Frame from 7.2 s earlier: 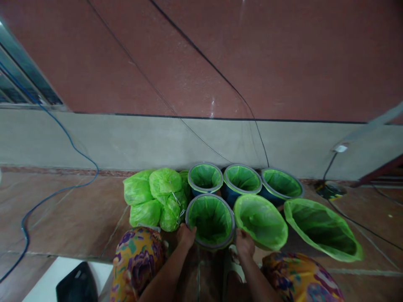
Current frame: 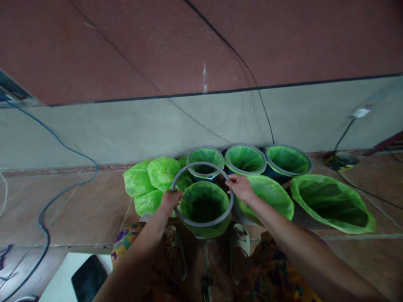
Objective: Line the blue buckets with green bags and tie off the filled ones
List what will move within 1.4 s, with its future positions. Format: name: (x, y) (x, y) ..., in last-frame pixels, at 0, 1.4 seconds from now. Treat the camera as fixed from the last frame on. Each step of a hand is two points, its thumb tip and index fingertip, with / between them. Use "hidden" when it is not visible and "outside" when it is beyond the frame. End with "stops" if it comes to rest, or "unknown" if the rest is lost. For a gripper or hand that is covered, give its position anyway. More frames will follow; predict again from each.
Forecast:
gray plastic bucket rim ring: (203, 195) (189, 175)
right hand: (226, 181)/(225, 180) (207, 219)/(208, 214)

